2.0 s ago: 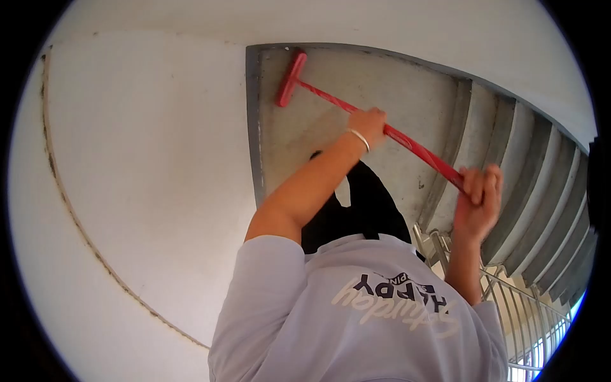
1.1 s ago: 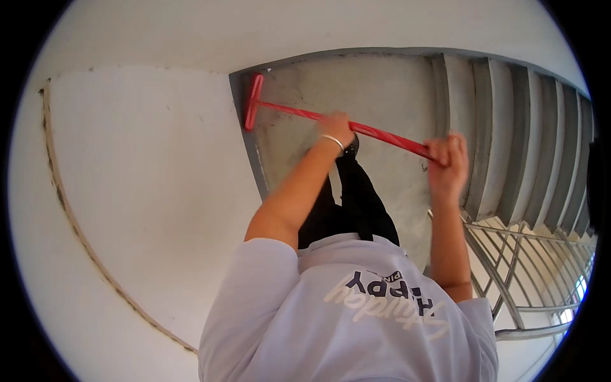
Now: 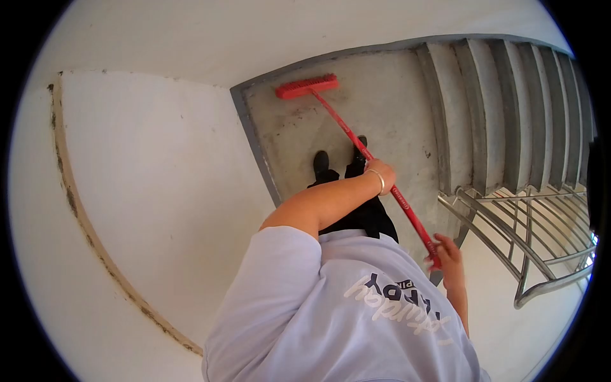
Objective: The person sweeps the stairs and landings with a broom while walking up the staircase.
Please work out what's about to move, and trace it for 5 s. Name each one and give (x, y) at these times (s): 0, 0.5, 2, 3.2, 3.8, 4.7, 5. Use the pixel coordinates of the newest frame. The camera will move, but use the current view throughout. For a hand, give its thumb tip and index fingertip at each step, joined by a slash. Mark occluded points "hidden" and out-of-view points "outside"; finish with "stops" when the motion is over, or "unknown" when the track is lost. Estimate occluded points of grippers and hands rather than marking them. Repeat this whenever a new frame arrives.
red long-handled broom: (361, 146) (334, 133) (349, 78) (362, 97) (325, 94) (372, 158) (408, 170)
left hand: (383, 186)/(381, 181) (375, 145)/(369, 138) (347, 90)/(341, 86) (357, 106)/(351, 103) (323, 98)/(319, 94) (367, 154)/(364, 150) (394, 163)/(394, 158)
right hand: (442, 240)/(438, 231) (467, 169)/(466, 157) (432, 54)/(429, 56) (440, 95)/(437, 98) (401, 72)/(397, 78) (437, 194)/(435, 194) (478, 220)/(474, 219)

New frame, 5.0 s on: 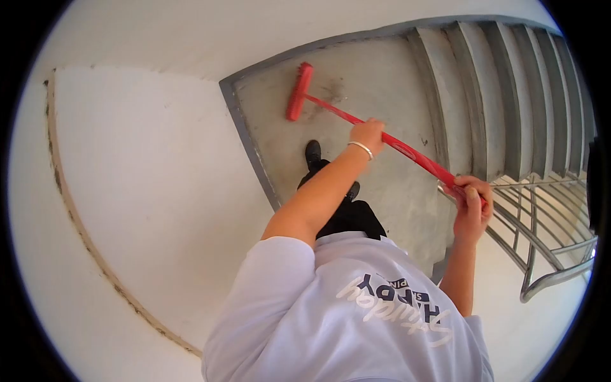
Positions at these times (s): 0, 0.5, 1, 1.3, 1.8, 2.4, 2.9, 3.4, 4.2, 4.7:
red long-handled broom: (389, 139) (400, 174) (427, 211) (385, 212) (418, 206) (385, 226) (439, 204) (388, 152) (434, 81) (458, 115)
left hand: (378, 138)/(378, 133) (382, 164)/(381, 159) (432, 232)/(432, 225) (366, 198)/(366, 194) (434, 214)/(433, 207) (373, 218)/(371, 213) (452, 213)/(451, 209) (368, 146)/(362, 142) (436, 115)/(436, 110) (439, 115)/(438, 110)
right hand: (472, 188)/(467, 187) (443, 215)/(439, 212) (475, 284)/(471, 282) (432, 245)/(428, 244) (490, 262)/(485, 262) (438, 246)/(434, 247) (507, 263)/(503, 263) (450, 169)/(444, 171) (502, 160)/(498, 159) (499, 158)/(495, 157)

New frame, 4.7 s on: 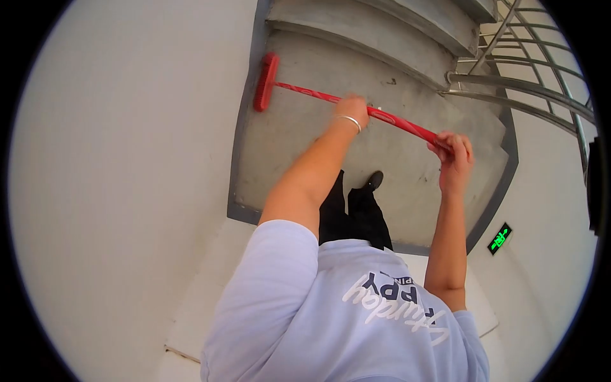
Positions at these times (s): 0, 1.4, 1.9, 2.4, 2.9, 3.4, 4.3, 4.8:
red long-handled broom: (374, 113) (366, 59) (362, 39) (368, 56) (363, 37) (365, 41) (360, 60) (354, 116)
left hand: (364, 113)/(359, 106) (359, 67)/(354, 61) (354, 51)/(351, 48) (359, 67)/(357, 64) (356, 50)/(352, 48) (357, 54)/(355, 53) (353, 71)/(351, 69) (343, 116)/(343, 111)
right hand: (455, 136)/(450, 142) (447, 65)/(441, 72) (440, 43)/(434, 49) (442, 71)/(436, 76) (434, 40)/(428, 44) (440, 44)/(433, 47) (431, 76)/(425, 77) (403, 162)/(399, 164)

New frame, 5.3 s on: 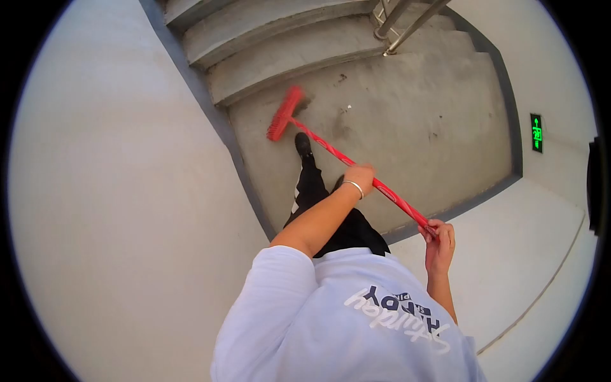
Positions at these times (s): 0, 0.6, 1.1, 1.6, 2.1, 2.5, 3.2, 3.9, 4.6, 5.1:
red long-handled broom: (345, 159) (361, 157) (357, 168) (427, 154) (420, 178) (394, 185) (486, 216) (451, 213) (431, 131) (428, 102)
left hand: (368, 181)/(367, 175) (384, 172)/(382, 167) (347, 167)/(344, 164) (412, 152)/(409, 148) (422, 208)/(423, 204) (376, 183)/(374, 178) (467, 212)/(467, 207) (430, 214)/(429, 209) (407, 139)/(404, 135) (410, 109)/(407, 108)
right hand: (442, 229)/(437, 231) (460, 203)/(454, 205) (426, 177)/(420, 182) (482, 197)/(474, 196) (485, 275)/(478, 277) (450, 220)/(443, 220) (524, 263)/(520, 263) (499, 239)/(494, 240) (501, 154)/(497, 157) (491, 127)/(486, 128)

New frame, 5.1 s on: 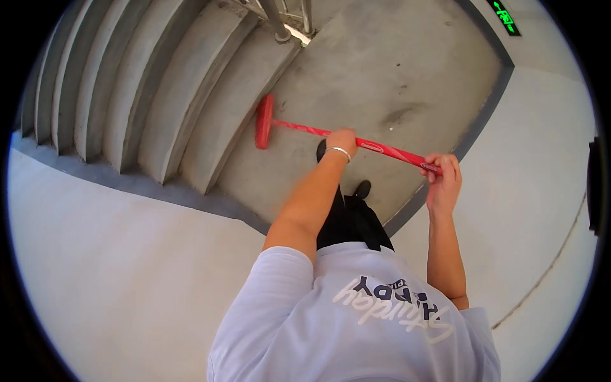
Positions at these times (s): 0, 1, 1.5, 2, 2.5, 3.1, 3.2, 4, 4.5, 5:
red long-handled broom: (362, 143) (401, 148) (403, 135) (412, 126) (404, 139) (431, 176) (441, 174) (484, 126) (443, 172) (512, 151)
left hand: (353, 140)/(350, 137) (389, 143)/(387, 139) (390, 130)/(390, 126) (424, 156)/(423, 153) (409, 162)/(407, 158) (411, 170)/(409, 166) (423, 170)/(422, 165) (488, 141)/(486, 136) (416, 168)/(412, 164) (492, 145)/(487, 141)
right hand: (444, 157)/(438, 164) (476, 201)/(467, 205) (453, 199)/(447, 201) (494, 230)/(486, 231) (486, 219)/(478, 223) (488, 211)/(482, 216) (500, 217)/(494, 220) (562, 185)/(556, 189) (498, 178)/(493, 181) (561, 176)/(557, 177)

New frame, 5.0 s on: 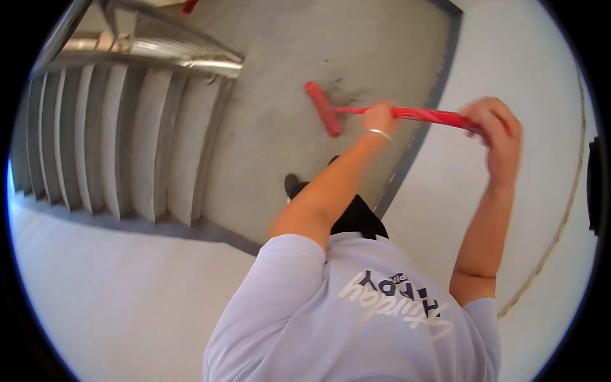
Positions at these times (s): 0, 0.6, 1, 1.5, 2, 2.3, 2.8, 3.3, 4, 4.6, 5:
red long-handled broom: (401, 113) (234, 142) (193, 150) (171, 133) (193, 103) (193, 103) (182, 113) (174, 115) (178, 139) (194, 152) (214, 151)
left hand: (398, 114)/(391, 113) (297, 144)/(293, 135) (215, 144)/(212, 142) (222, 133)/(219, 129) (233, 109)/(233, 107) (234, 107)/(235, 105) (222, 108)/(221, 107) (218, 108)/(215, 106) (219, 137)/(217, 134) (237, 162)/(238, 158) (255, 164)/(255, 162)
right hand: (483, 112)/(474, 118) (518, 152)/(497, 157) (211, 123)/(214, 136) (247, 149)/(244, 153) (276, 131)/(270, 131) (285, 117)/(278, 119) (261, 84)/(255, 87) (252, 91)/(245, 97) (249, 145)/(243, 146) (282, 224)/(274, 218) (302, 231)/(293, 224)

